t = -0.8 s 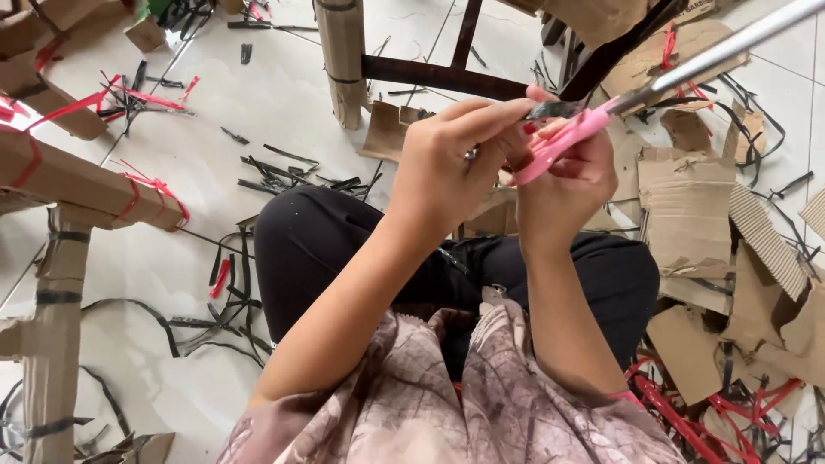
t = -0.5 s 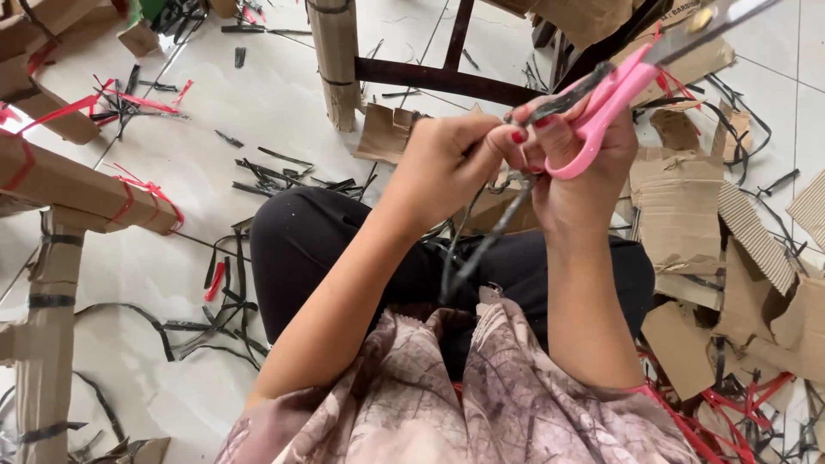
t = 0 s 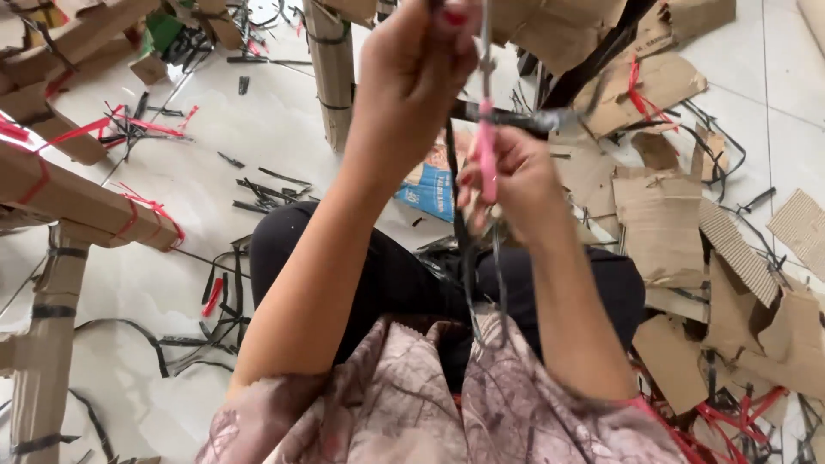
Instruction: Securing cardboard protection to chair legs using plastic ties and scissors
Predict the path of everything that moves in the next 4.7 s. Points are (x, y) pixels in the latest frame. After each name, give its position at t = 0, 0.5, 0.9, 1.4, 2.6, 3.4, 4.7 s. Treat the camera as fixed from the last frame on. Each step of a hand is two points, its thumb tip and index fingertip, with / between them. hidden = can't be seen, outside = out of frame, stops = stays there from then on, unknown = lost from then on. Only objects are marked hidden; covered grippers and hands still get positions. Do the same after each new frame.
pink-handled scissors: (486, 122) (570, 52) (671, 39) (478, 247) (490, 225) (447, 200) (475, 200)
long black plastic tie strip: (460, 193) (500, 148) outside (407, 70) (406, 79) (401, 77) (409, 107)
left hand: (444, 28)/(466, 47) (469, 200)/(478, 215) outside (355, 48)/(380, 57) (374, 102)/(394, 98) (377, 93)/(401, 93) (385, 118)/(401, 120)
right hand: (479, 140)/(468, 140) (529, 79)/(550, 69) (604, 35)/(622, 27) (453, 288)/(471, 260) (484, 249)/(492, 253) (486, 207)/(442, 235) (468, 209)/(465, 219)

